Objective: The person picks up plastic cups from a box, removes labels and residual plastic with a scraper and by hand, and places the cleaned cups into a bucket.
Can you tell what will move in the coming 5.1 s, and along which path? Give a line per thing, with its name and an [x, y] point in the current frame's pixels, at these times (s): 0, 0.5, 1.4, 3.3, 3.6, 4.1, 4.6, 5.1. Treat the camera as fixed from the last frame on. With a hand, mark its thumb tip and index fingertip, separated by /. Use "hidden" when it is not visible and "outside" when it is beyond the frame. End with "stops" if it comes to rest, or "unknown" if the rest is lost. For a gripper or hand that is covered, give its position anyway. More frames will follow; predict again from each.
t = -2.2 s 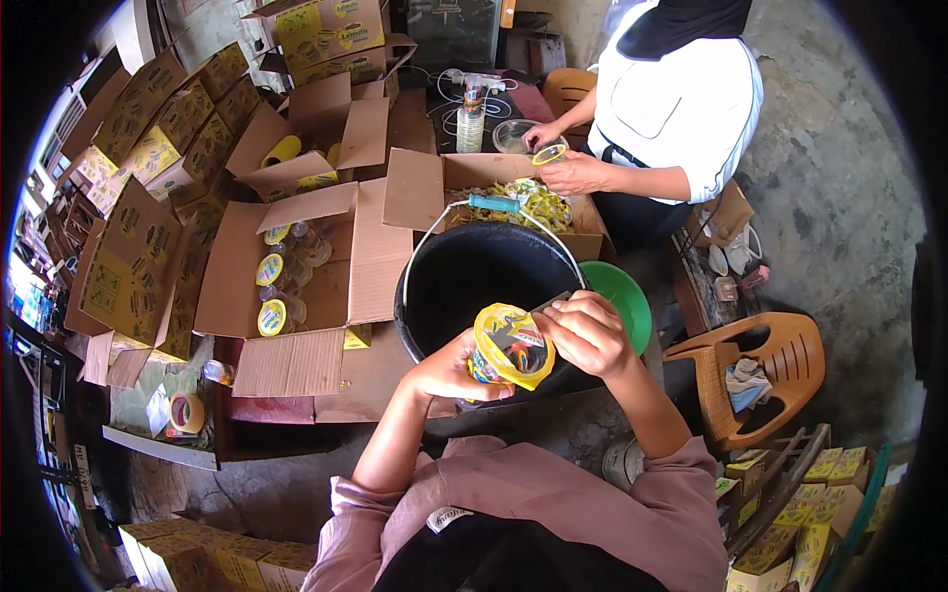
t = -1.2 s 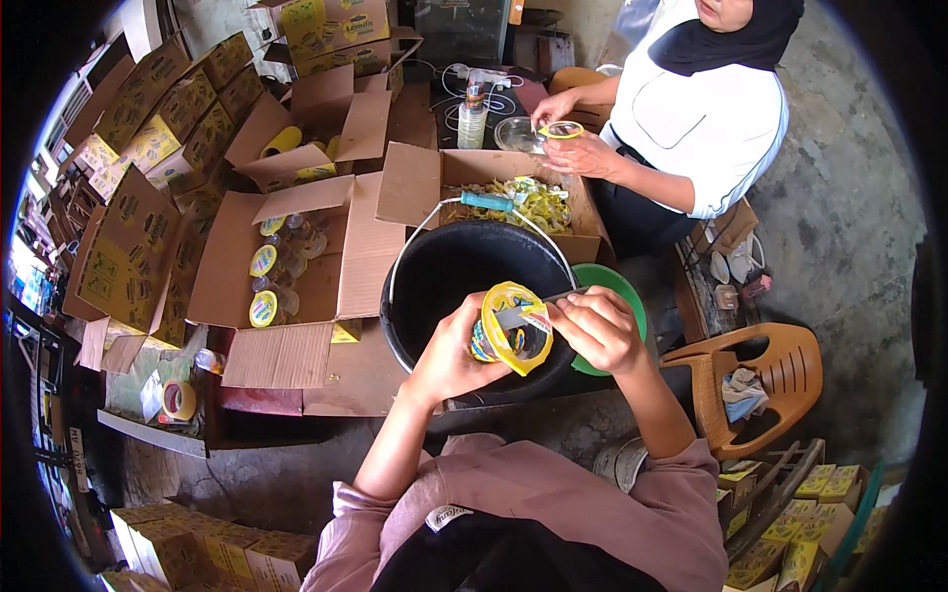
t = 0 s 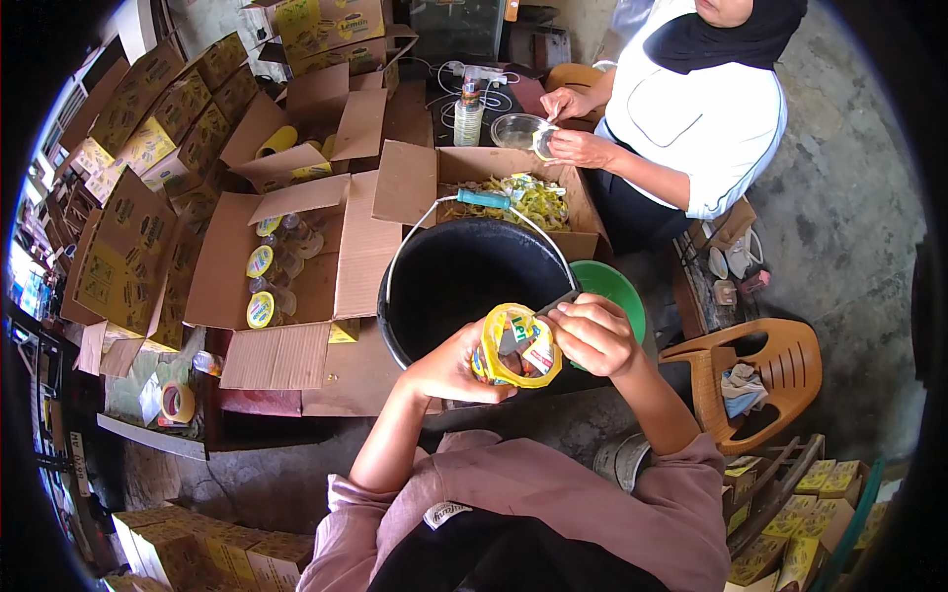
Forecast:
clear plastic cup with yellow rim: [517, 348] [514, 361] [507, 325] [486, 344] [469, 354] [398, 312] [449, 325] [436, 327]
flat metal scraper blade: [536, 320] [527, 335] [523, 307] [517, 287] [497, 259] [493, 260] [479, 175] [497, 176]
printed yellow lid film: [533, 340] [533, 335] [519, 314] [535, 280] [515, 263] [507, 273] [487, 166] hidden
left hand: [508, 397]/[528, 330] [497, 410]/[528, 383] [512, 364]/[513, 305] [438, 374]/[510, 372] [444, 410]/[493, 355] [433, 352]/[413, 295] [473, 354]/[445, 308] [465, 353]/[434, 309]
right hand: [554, 325]/[556, 323] [549, 338]/[550, 334] [550, 311]/[545, 306] [547, 274]/[547, 278] [539, 266]/[532, 259] [530, 267]/[522, 259] [498, 148]/[493, 148] [504, 157]/[491, 145]

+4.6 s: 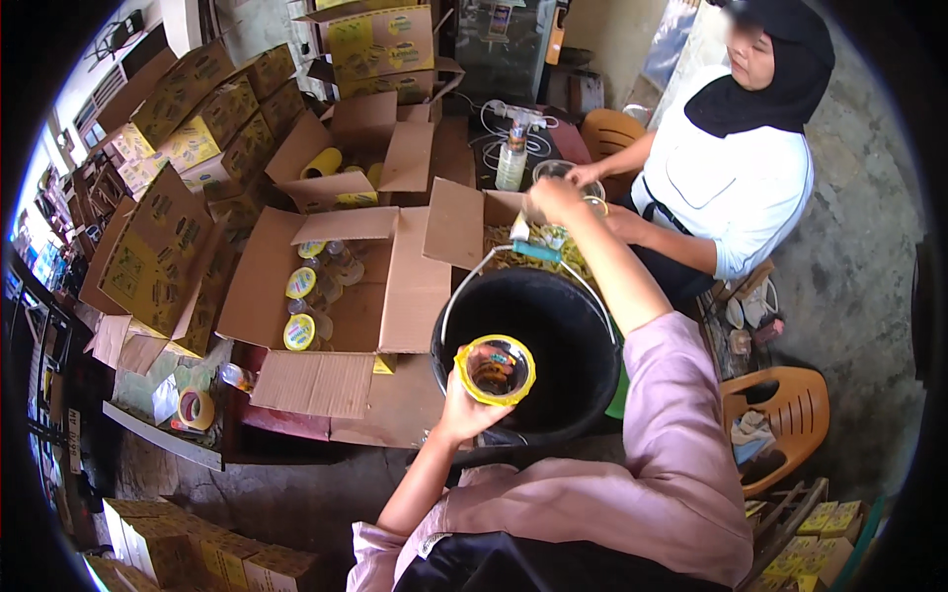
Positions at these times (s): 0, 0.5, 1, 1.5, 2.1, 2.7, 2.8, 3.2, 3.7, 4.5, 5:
clear plastic cup with yellow rim: [496, 371] [482, 372] [472, 369] [490, 379] [497, 376] [524, 400] [522, 401] [522, 410] [529, 423] [534, 444] [533, 462]
flat metal scraper blade: [521, 225] [539, 227] [632, 356] [646, 355] [591, 353] [554, 373] [554, 376] [552, 382] [575, 364] [558, 416] [569, 438]
left hand: [517, 399]/[493, 356] [508, 398]/[482, 355] [505, 395]/[477, 352] [515, 398]/[492, 357] [516, 407]/[491, 348] [539, 438]/[517, 368] [534, 441]/[518, 368] [531, 461]/[520, 374] [536, 474]/[537, 367] [543, 492]/[545, 411] [542, 495]/[543, 425]
right hand: [542, 199]/[537, 199] [547, 210]/[536, 197] [635, 371]/[639, 357] [643, 369]/[639, 362] [611, 368]/[616, 362] [582, 378]/[582, 370] [582, 380]/[582, 372] [579, 382]/[578, 376] [597, 364]/[599, 362] [583, 408]/[584, 405] [589, 421]/[592, 423]

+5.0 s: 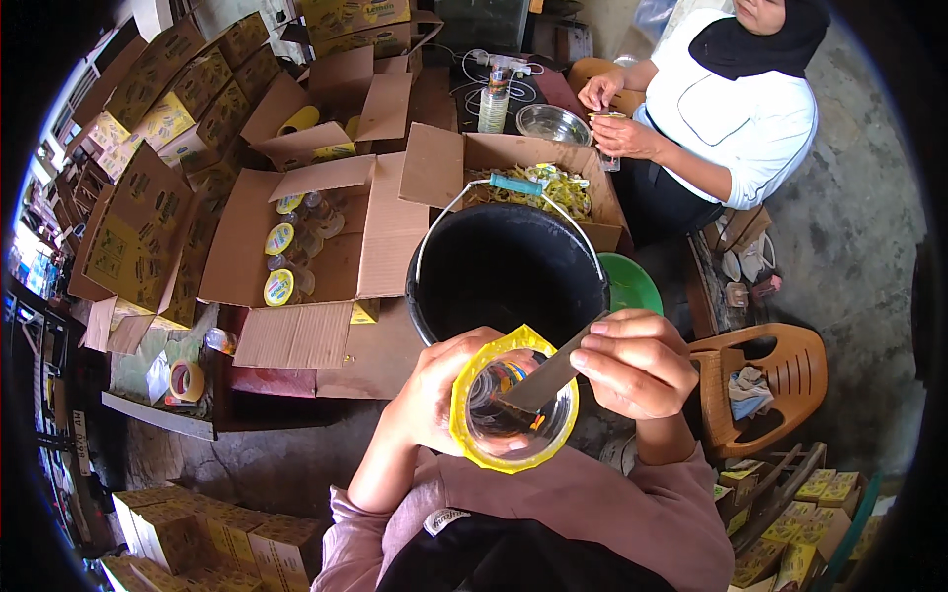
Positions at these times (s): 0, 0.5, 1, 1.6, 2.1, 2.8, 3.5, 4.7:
clear plastic cup with yellow rim: [512, 400] [514, 405] [473, 374] [391, 387] [391, 392] [407, 394] [418, 400] [369, 380]
flat metal scraper blade: [551, 371] [541, 381] [552, 325] [425, 354] [415, 361] [413, 368] [435, 377] [369, 316]
left hand: [524, 439]/[522, 357] [522, 441]/[524, 360] [497, 417]/[480, 339] [418, 441]/[362, 344] [416, 441]/[365, 348] [430, 449]/[378, 352] [432, 458]/[397, 349] [375, 433]/[357, 346]
right hand: [574, 352]/[576, 353] [561, 362]/[566, 368] [558, 324]/[566, 322] [455, 346]/[446, 343] [444, 356]/[434, 350] [447, 363]/[430, 361] [462, 363]/[452, 365] [412, 336]/[392, 329]

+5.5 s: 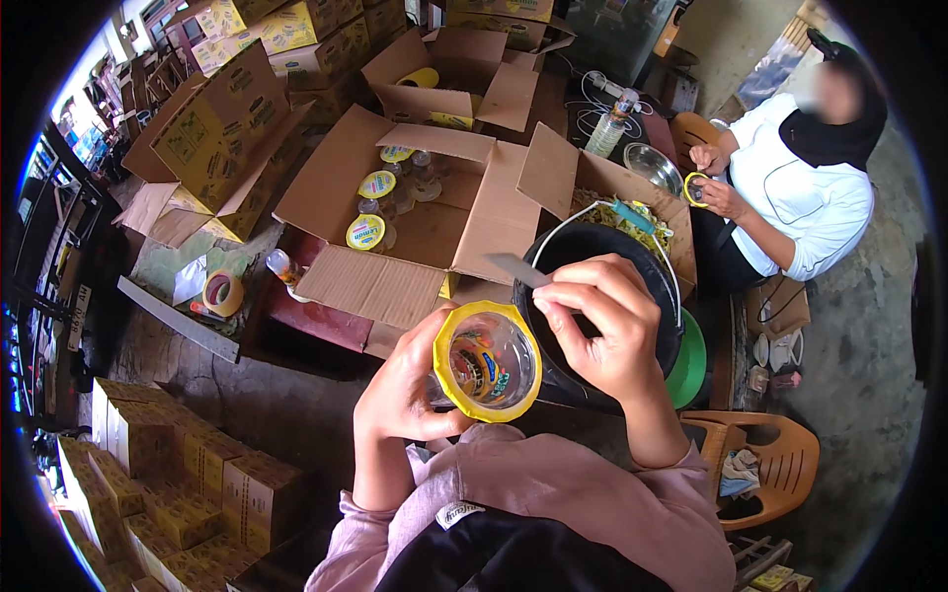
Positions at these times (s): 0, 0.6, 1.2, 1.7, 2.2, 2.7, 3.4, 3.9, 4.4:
clear plastic cup with yellow rim: [486, 363] [484, 340] [589, 312] [581, 310] [585, 317] [602, 320] [521, 322] [478, 340] [482, 338]
flat metal scraper blade: [521, 272] [637, 294] [661, 360] [657, 356] [684, 377] [688, 365] [637, 329] [549, 331] [548, 325]
left hand: [474, 413]/[481, 324] [485, 396]/[486, 307] [602, 353]/[599, 304] [596, 352]/[594, 302] [597, 363]/[598, 307] [606, 363]/[595, 291] [553, 359]/[506, 283] [516, 371]/[457, 306] [513, 370]/[452, 303]
right hand: [548, 301]/[554, 297] [637, 322]/[645, 314] [654, 366]/[669, 359] [663, 359]/[663, 357] [684, 389]/[684, 377] [681, 378]/[683, 367] [629, 341]/[650, 332] [544, 348]/[560, 336] [549, 346]/[561, 330]

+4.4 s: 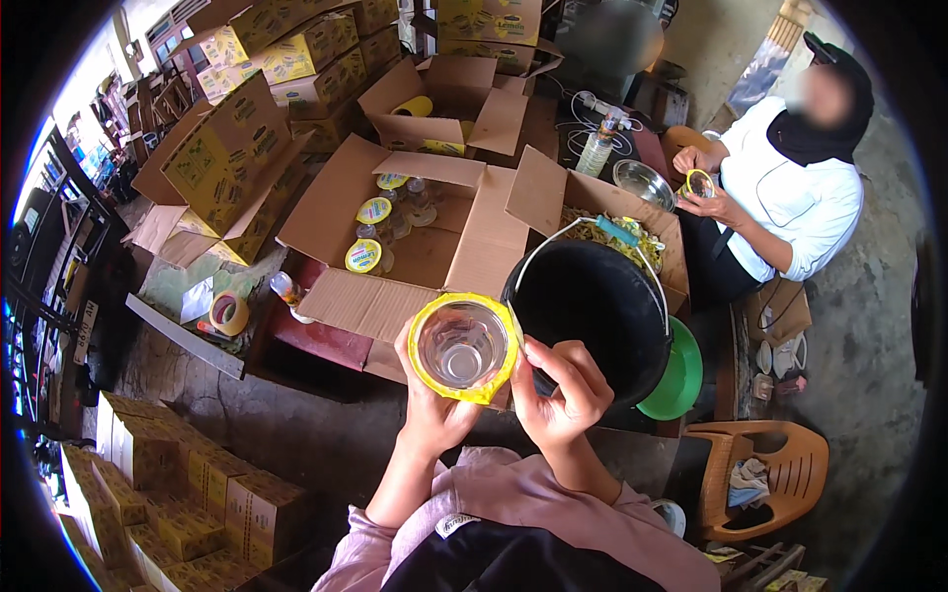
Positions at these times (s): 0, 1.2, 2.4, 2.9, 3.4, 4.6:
clear plastic cup with yellow rim: [462, 348] [512, 341] [503, 339] [503, 344] [504, 350] [515, 363]
flat metal scraper blade: [520, 332] [564, 309] [570, 341] [563, 348] [567, 341] [569, 336]
left hand: [494, 377]/[434, 315] [535, 379]/[501, 301] [527, 378]/[481, 296] unknown
right hand: [523, 352]/[530, 335] [570, 336]/[578, 314] [558, 363]/[577, 348] [555, 369]/[571, 355] [556, 363]/[574, 353] [572, 359]/[582, 342]

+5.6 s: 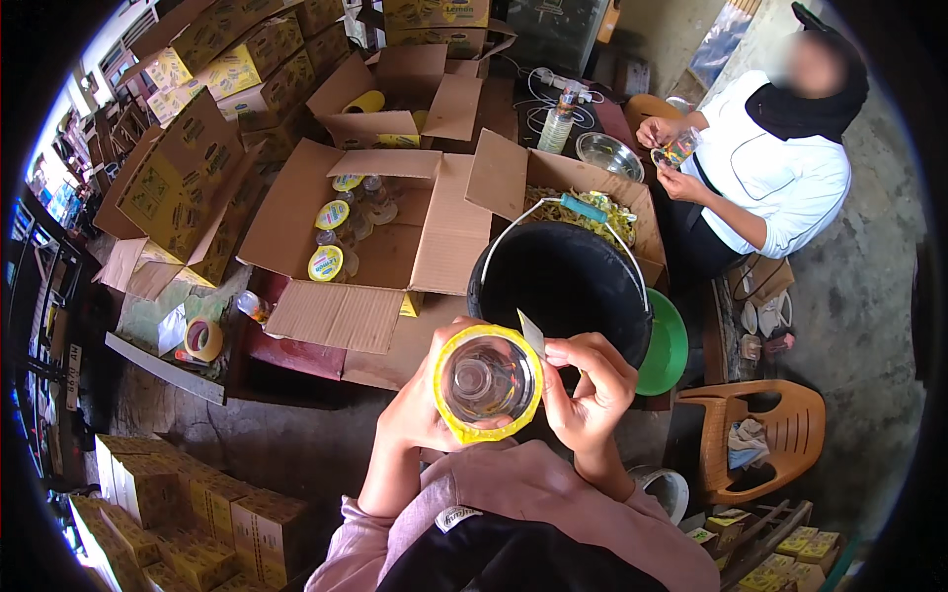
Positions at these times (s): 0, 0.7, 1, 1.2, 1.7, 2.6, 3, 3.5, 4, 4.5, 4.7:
clear plastic cup with yellow rim: [487, 383] [494, 383] [495, 385] [499, 381] [486, 356] [485, 336] [489, 334] [493, 331] [492, 338] [497, 342] [497, 346]
flat metal scraper blade: [532, 334] [535, 335] [536, 337] [545, 334] [542, 339] [551, 330] [547, 326] [552, 320] stops
left hand: [513, 426]/[490, 336] [520, 419]/[491, 338] [518, 426]/[498, 338] [520, 424]/[507, 336] [522, 395]/[493, 317] [501, 401]/[476, 310] unknown

